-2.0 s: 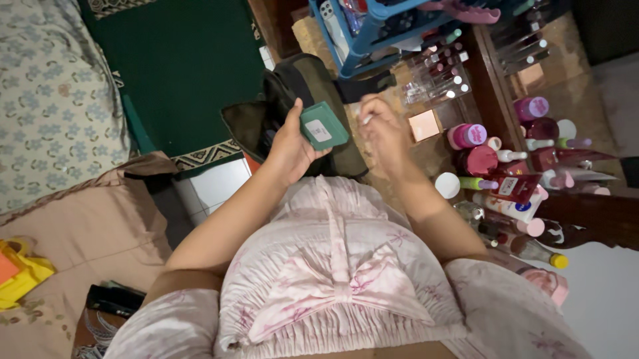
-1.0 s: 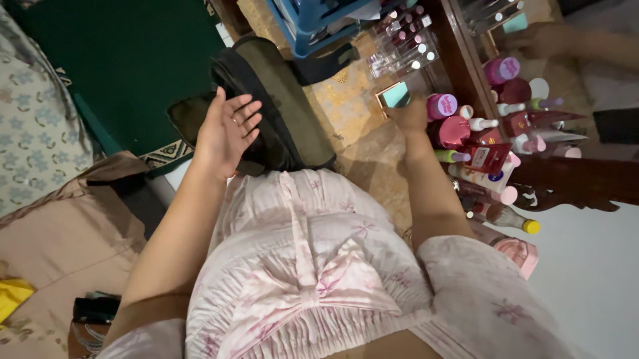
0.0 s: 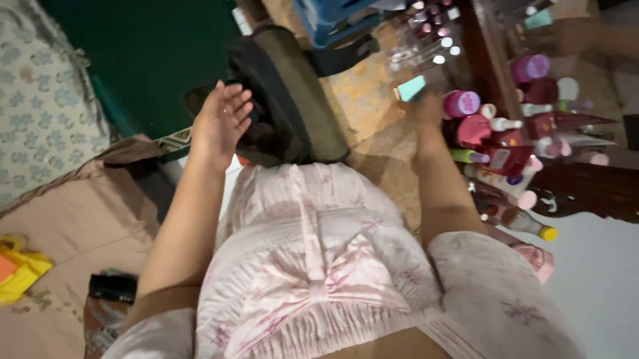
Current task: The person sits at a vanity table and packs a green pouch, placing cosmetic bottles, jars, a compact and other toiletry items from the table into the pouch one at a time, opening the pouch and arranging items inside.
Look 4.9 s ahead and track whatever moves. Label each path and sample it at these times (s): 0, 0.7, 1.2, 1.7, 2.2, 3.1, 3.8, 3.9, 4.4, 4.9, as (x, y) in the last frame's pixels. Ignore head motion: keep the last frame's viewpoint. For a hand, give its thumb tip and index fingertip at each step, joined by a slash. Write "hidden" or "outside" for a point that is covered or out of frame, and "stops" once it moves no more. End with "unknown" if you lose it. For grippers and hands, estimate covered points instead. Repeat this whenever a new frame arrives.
olive green pouch: (280, 98) (264, 101) (265, 100) (268, 97) (253, 118) stops
small white tissue wad: hidden hidden hidden (274, 132) (304, 119) hidden hidden hidden hidden (305, 139)
lilac cosmetic tube: hidden hidden hidden (263, 102) (263, 98) (276, 126) (288, 115) (297, 104) (298, 144) (286, 127)
left hand: (219, 86)/(238, 87) (211, 144)/(211, 108) (217, 148)/(208, 126) (226, 115)/(220, 100) (258, 105)/(267, 106) (264, 116)/(273, 135) (267, 113)/(266, 106) (262, 109)/(257, 93) (300, 161)/(301, 148) (286, 140)/(282, 126)
right hand: (397, 101)/(422, 89) (239, 101)/(239, 103) (251, 109)/(257, 115) (262, 111)/(263, 119) (297, 119)/(287, 98) (275, 89)/(288, 105) (272, 115)/(275, 111) (279, 106)/(284, 107) (284, 137)/(285, 130) (306, 128)/(297, 126)

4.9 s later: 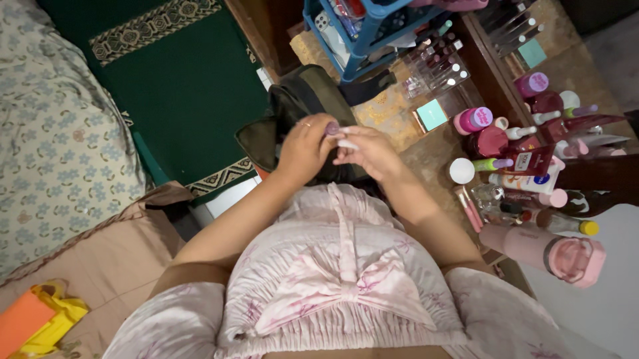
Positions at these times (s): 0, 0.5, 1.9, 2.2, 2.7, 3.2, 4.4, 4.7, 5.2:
olive green pouch: (302, 118) (302, 118) (318, 120) (314, 118) (314, 119) (312, 107) stops
small white tissue wad: (346, 144) (369, 131) hidden hidden hidden (348, 123) (328, 109) (334, 114) hidden
small pink perfume bottle: hidden hidden hidden hidden hidden (321, 145) (322, 136) (329, 142) (341, 135)
left hand: (336, 135)/(332, 123) (352, 139)/(343, 122) (280, 156)/(281, 153) (281, 162)/(283, 156) (281, 166)/(283, 158) (320, 132)/(326, 120) (293, 102)/(334, 106) (299, 103)/(341, 108) (303, 109)/(349, 107)
right hand: (347, 133)/(338, 133) (351, 131)/(352, 121) (322, 152)/(310, 149) (302, 161)/(301, 163) (306, 166)/(308, 163) (332, 133)/(328, 122) (332, 133)/(320, 112) (332, 127)/(325, 100) (344, 139)/(339, 100)

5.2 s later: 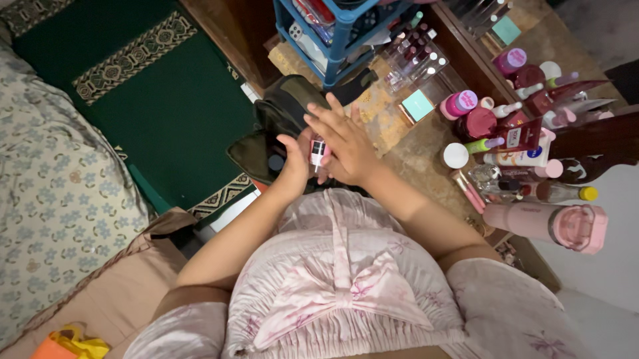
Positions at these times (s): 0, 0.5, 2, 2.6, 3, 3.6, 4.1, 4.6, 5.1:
small white tissue wad: hidden hidden (325, 129) (307, 145) (310, 128) (377, 172) (413, 196) (454, 197) (523, 192)
small pink perfume bottle: (318, 154) (325, 158) (311, 138) (301, 139) (300, 133) (349, 188) (385, 170) (418, 182) (500, 180)
left hand: (276, 134)/(326, 123) (301, 133)/(337, 149) (291, 116)/(325, 111) (279, 125)/(313, 113) (306, 139)/(305, 101) (367, 193)/(359, 177) (393, 181)/(387, 134) (411, 197)/(419, 176) (420, 177)/(420, 149)
right hand: (319, 159)/(310, 120) (326, 169)/(321, 130) (315, 145)/(319, 105) (311, 161)/(307, 115) (324, 141)/(312, 81) (343, 136)/(313, 138) (412, 175)/(402, 164) (437, 190)/(438, 177) (509, 188)/(518, 178)

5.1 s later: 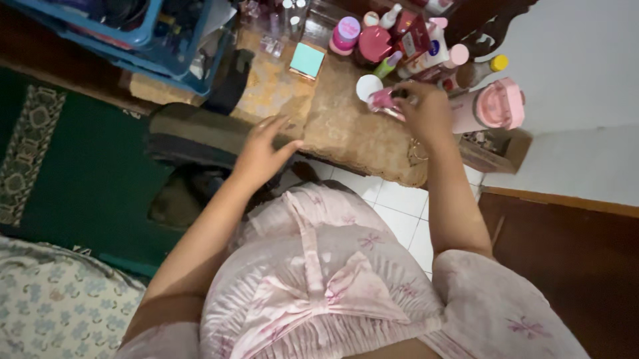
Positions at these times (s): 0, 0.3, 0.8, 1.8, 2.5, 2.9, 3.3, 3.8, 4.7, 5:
olive green pouch: (208, 158) (208, 158) (208, 158) (208, 158) (217, 166) (206, 173) (188, 164) stops
small white tissue wad: (411, 99) hidden hidden (345, 88) hidden hidden hidden (227, 139) hidden hidden
small pink perfume bottle: (385, 99) (404, 75) (401, 81) hidden hidden hidden hidden hidden hidden hidden
round pink labelled jar: hidden hidden hidden hidden hidden hidden (195, 187) (221, 171) (226, 171) (201, 166)
left hand: (299, 145)/(285, 117) (293, 145)/(283, 125) (286, 143)/(275, 125) (176, 180)/(157, 173) (174, 237)/(157, 219) (167, 235)/(149, 217) (154, 207)/(145, 199) (189, 159)/(216, 145) (194, 152)/(227, 136) (154, 158)/(198, 132)
right hand: (396, 103)/(401, 87) (410, 78)/(413, 63) (405, 77)/(407, 72) (335, 103)/(348, 92) (225, 189)/(228, 186) (222, 197)/(226, 192) (198, 182)/(199, 175) (228, 148)/(211, 129) (217, 184)/(201, 134) (220, 217)/(190, 179)

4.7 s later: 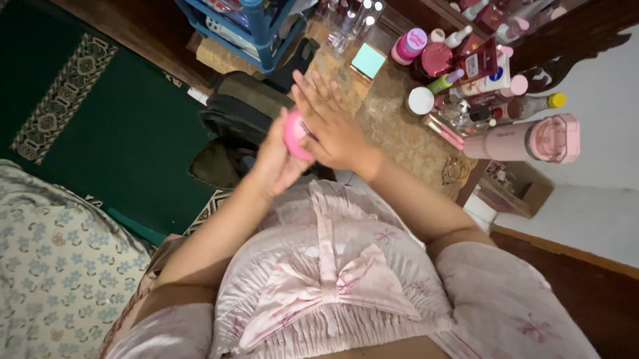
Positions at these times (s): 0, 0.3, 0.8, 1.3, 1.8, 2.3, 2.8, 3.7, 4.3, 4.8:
small white tissue wad: hidden hidden (318, 124) (327, 148) (332, 147) hidden hidden hidden hidden hidden
round pink labelled jar: (301, 135) (283, 123) (289, 110) (305, 126) (314, 130) (333, 133) (376, 125) (391, 98) (407, 102) (415, 103)
small jar with white lid: (421, 100) (421, 100) (421, 100) (421, 100) (421, 100) (421, 100) (421, 100) (413, 109) (428, 127) (428, 110)
left hand: (280, 108)/(311, 102) (245, 103)/(288, 89) (286, 91)/(275, 84) (315, 111)/(308, 101) (327, 153)/(316, 110) (349, 152)/(331, 104) (379, 147)/(376, 111) (393, 111)/(402, 77) (412, 110)/(418, 78) (411, 108)/(422, 77)
right hand: (297, 142)/(296, 91) (286, 176)/(272, 131) (321, 95)/(300, 78) (331, 97)/(303, 100) (330, 102)/(313, 108) (341, 106)/(315, 92) (384, 121)/(367, 108) (411, 117)/(413, 110) (418, 135)/(436, 125) (423, 117)/(437, 105)

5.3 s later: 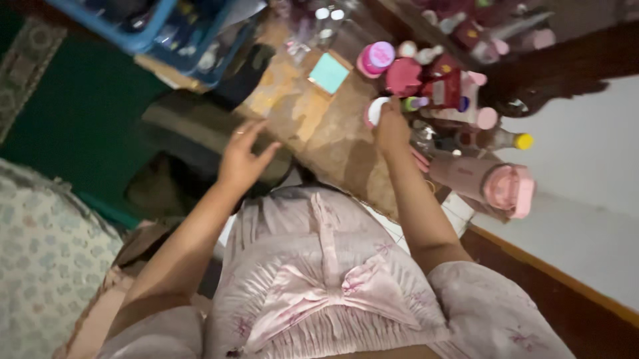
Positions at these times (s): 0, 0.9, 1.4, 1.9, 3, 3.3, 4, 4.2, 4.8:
mint green square compact: (329, 73) (329, 73) (329, 73) (329, 73) (329, 73) (329, 73) (341, 75) (350, 82) (351, 92)
olive green pouch: (200, 155) (218, 158) (217, 163) (198, 151) stops
small white tissue wad: hidden hidden hidden hidden (230, 181) (267, 159) (253, 135) (249, 131) (237, 143)
small jar with white lid: (379, 111) (402, 106) stops
round beige compact: hidden hidden hidden (176, 190) (238, 203) (269, 181) (259, 157) (257, 154) (244, 166)
left hand: (276, 146)/(267, 121) (164, 224)/(153, 205) (156, 226)/(146, 204) (143, 178)/(148, 159) (226, 184)/(236, 172) (262, 162)/(268, 154) (243, 138)/(250, 132) (241, 137)/(248, 129) (226, 149)/(232, 137)
right hand: (380, 127)/(386, 111) (221, 179)/(223, 177) (227, 181)/(229, 175) (177, 185)/(175, 173) (239, 175)/(237, 193) (280, 142)/(280, 165) (337, 91)/(348, 54) (344, 94)/(351, 63) (342, 106)/(347, 73)

